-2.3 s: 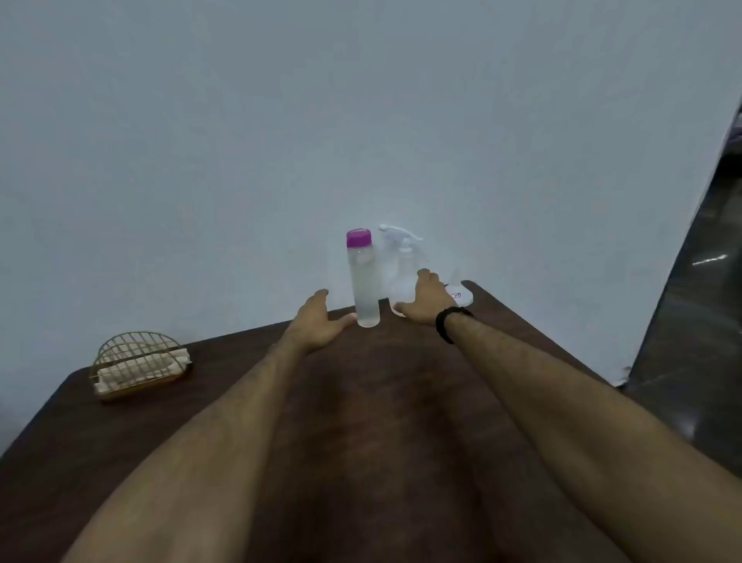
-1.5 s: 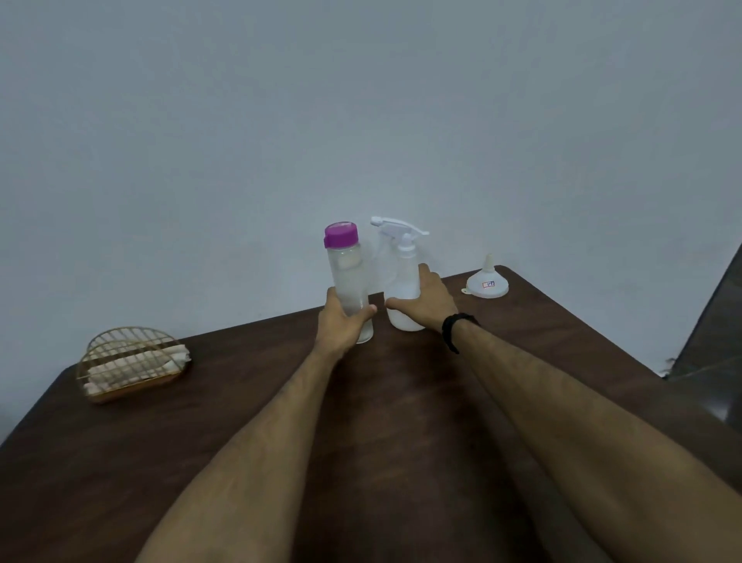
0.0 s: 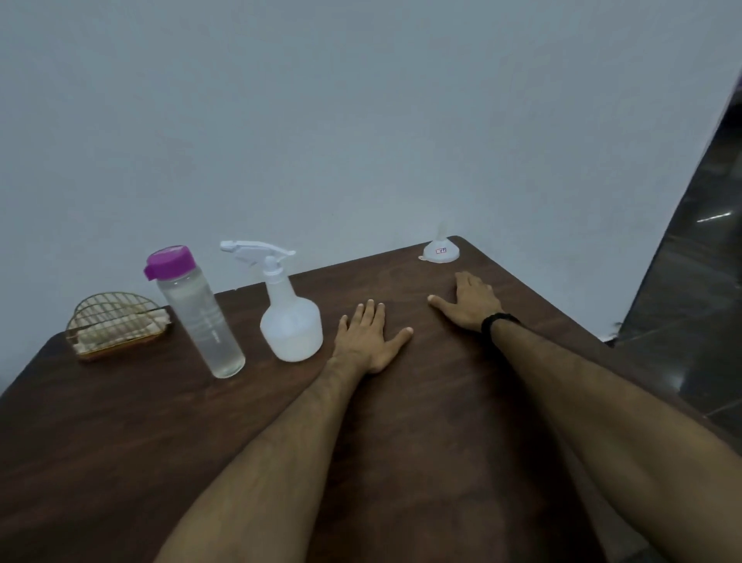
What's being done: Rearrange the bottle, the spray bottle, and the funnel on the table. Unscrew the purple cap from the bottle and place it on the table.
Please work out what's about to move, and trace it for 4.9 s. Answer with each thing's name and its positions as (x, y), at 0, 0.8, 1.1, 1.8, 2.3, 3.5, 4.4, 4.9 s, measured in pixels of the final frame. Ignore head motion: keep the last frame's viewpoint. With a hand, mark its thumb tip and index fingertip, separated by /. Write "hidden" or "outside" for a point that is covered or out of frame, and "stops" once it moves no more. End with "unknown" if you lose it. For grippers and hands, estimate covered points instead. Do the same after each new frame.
tall clear bottle: (203, 319) (203, 319) (203, 319) (203, 319) (197, 315) (195, 331) stops
white plastic funnel: (441, 248) (412, 273) (377, 307) (376, 321) stops
left hand: (409, 327)/(378, 301) (406, 320)/(380, 297) (378, 366)/(355, 333) (217, 323)/(204, 311) (185, 262)/(175, 239) (185, 282)/(117, 247) (185, 282)/(156, 243) (199, 280)/(169, 233)
right hand: (430, 296)/(458, 278) (396, 285)/(414, 265) (364, 322)/(379, 295) (252, 350)/(267, 321) (172, 330)/(196, 292) (177, 343)/(200, 303) stops

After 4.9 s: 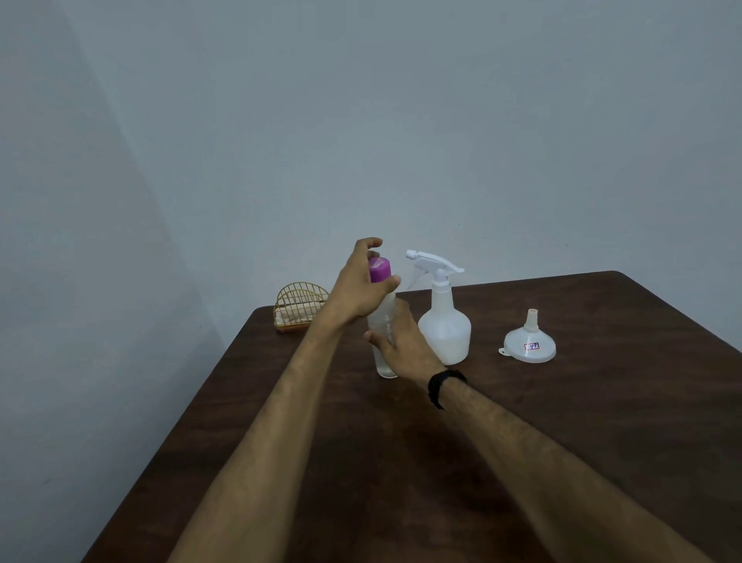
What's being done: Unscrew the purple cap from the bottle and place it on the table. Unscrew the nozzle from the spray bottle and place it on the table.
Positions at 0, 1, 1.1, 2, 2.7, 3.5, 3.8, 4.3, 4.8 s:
purple cap: (379, 268) (331, 397) stops
white spray bottle body: (444, 331) (444, 331) (444, 331) (441, 335) (464, 374) stops
white spray nozzle with tube: (436, 263) (436, 263) (436, 263) (436, 263) (458, 294) (455, 303) (458, 305) stops
left hand: (398, 280)/(378, 241) (353, 402)/(325, 383) (355, 401)/(321, 377) (440, 407)/(420, 374) (479, 294)/(467, 293) (469, 331)/(485, 323) (481, 330)/(474, 321) (480, 331)/(450, 299) (485, 324)/(459, 310)
right hand: (364, 329)/(382, 301) (367, 333)/(388, 307) (366, 333)/(385, 308) (420, 339)/(440, 317) (446, 382)/(466, 345) (447, 385)/(463, 347) (446, 383)/(464, 348) stops

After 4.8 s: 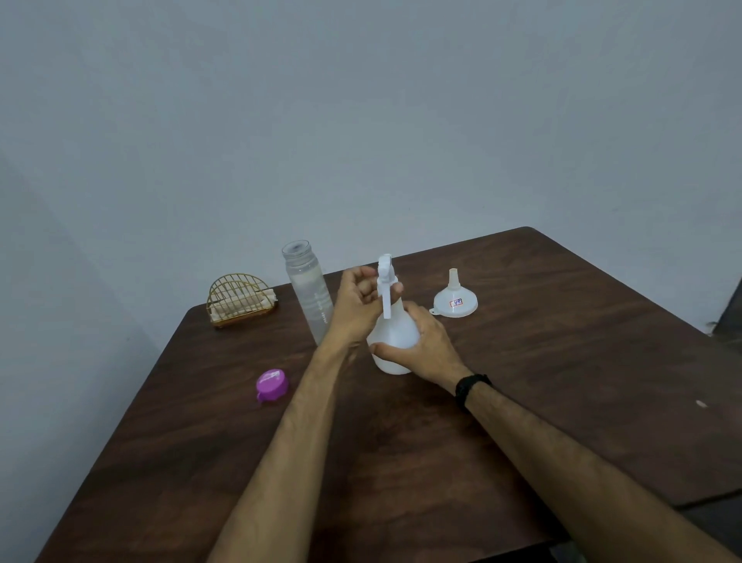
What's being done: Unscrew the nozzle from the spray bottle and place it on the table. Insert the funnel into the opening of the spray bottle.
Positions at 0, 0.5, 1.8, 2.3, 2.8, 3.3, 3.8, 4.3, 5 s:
white spray bottle body: (394, 335) (390, 331) (367, 338) (368, 337) (385, 320) (406, 317) (408, 320) (408, 320) (416, 317)
white spray nozzle with tube: (386, 272) (343, 201) (234, 373) (257, 389) (232, 393) stops
white plastic funnel: (454, 300) (454, 300) (454, 300) (454, 300) (454, 300) (454, 300) (454, 300) (457, 299) (465, 230)
left hand: (404, 287)/(382, 278) (365, 212)/(366, 220) (241, 387)/(214, 403) (257, 373)/(214, 356) (339, 312)/(298, 302) (337, 311)/(311, 311) (346, 319)/(308, 313) (345, 330)/(300, 331) (436, 317)/(405, 301)
right hand: (373, 345)/(390, 309) (371, 348)/(392, 305) (342, 359)/(368, 321) (343, 359)/(367, 319) (362, 336)/(387, 302) (384, 329)/(411, 297) (445, 288)/(462, 259) (464, 286)/(469, 280) (440, 252)/(441, 247)

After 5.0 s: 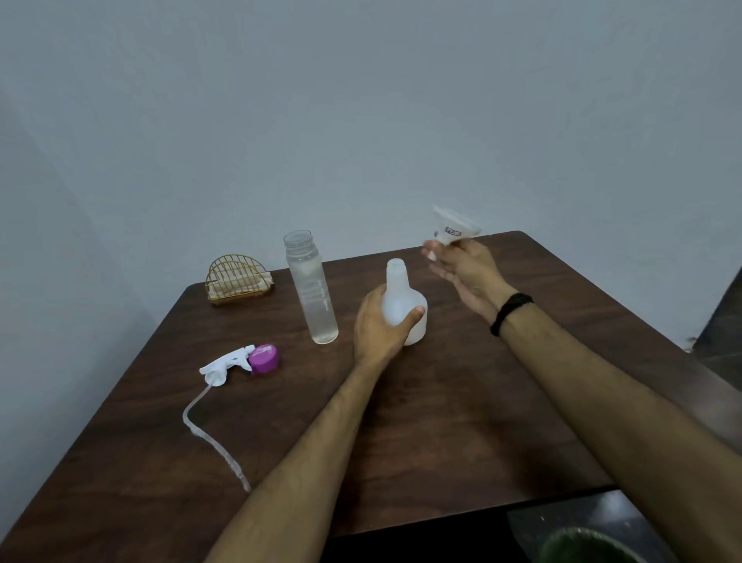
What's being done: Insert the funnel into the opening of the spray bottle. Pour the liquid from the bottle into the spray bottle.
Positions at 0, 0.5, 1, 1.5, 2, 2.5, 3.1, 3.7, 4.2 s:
tall clear bottle: (312, 288) (312, 288) (312, 288) (312, 288) (312, 288) (312, 288) (333, 285) (411, 271) (423, 263)
white spray bottle body: (403, 306) (412, 313) (396, 318) (397, 324) (350, 335) (321, 349) (329, 347) (379, 335) (392, 332)
white plastic funnel: (453, 226) (417, 235) (390, 256) (384, 250) (316, 264) (283, 278) (286, 278) (350, 263) (367, 261)
left hand: (421, 306)/(393, 289) (431, 312)/(398, 288) (412, 322)/(379, 294) (392, 269)/(386, 271) (323, 285)/(323, 301) (292, 298)/(290, 298) (298, 298)/(293, 291) (357, 284)/(361, 287) (373, 281)/(377, 294)
right hand: (428, 245)/(430, 241) (398, 262)/(406, 246) (380, 283)/(382, 266) (391, 298)/(398, 260) (381, 279)/(377, 279) (297, 312)/(322, 274) (310, 299)/(326, 271) (393, 287)/(407, 260) (408, 282)/(420, 254)

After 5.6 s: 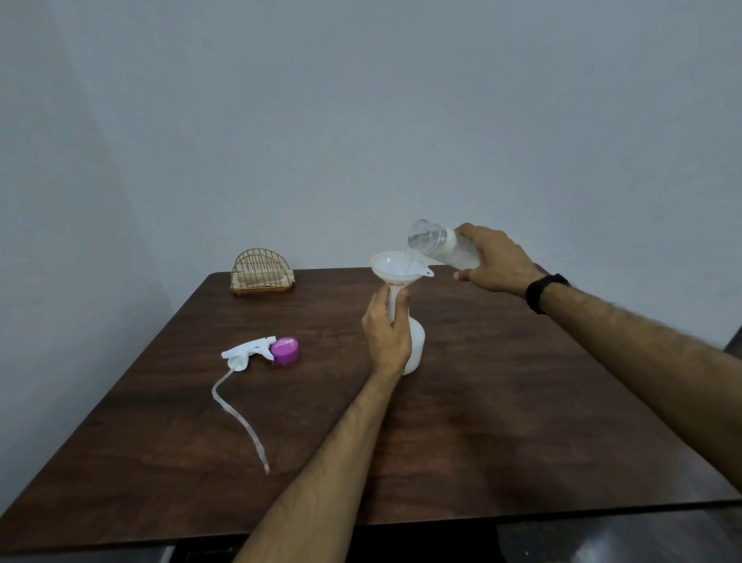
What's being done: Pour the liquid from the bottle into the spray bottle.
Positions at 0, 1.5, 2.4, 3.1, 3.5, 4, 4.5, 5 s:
left hand: (401, 290)/(404, 301) (403, 290)/(405, 287) (416, 288)/(405, 290) stops
right hand: (454, 277)/(456, 239) (470, 266)/(459, 231) (470, 266)/(457, 232) (472, 265)/(456, 233) (472, 262)/(455, 231) (474, 259)/(456, 228) stops

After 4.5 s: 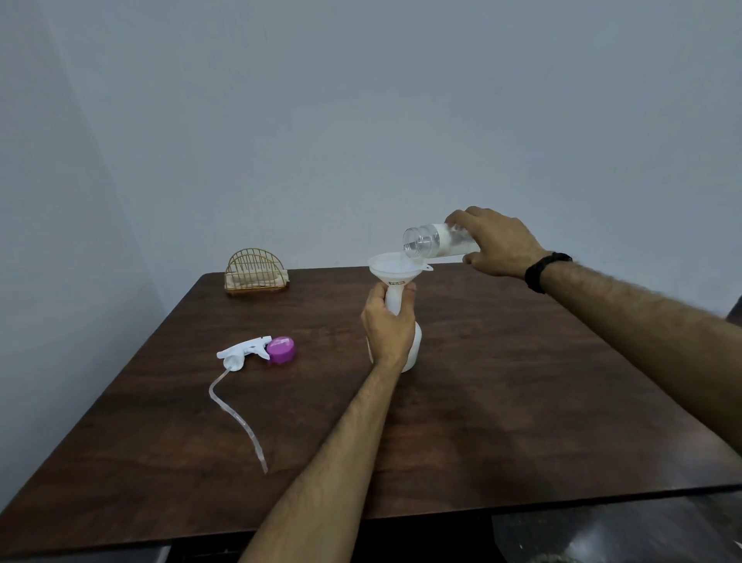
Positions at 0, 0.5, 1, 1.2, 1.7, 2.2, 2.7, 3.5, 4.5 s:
right hand: (469, 256)/(452, 226) (471, 254)/(453, 223) (471, 254)/(452, 225) (473, 251)/(453, 222) (475, 250)/(453, 222) (477, 246)/(453, 220) (480, 238)/(452, 214) stops

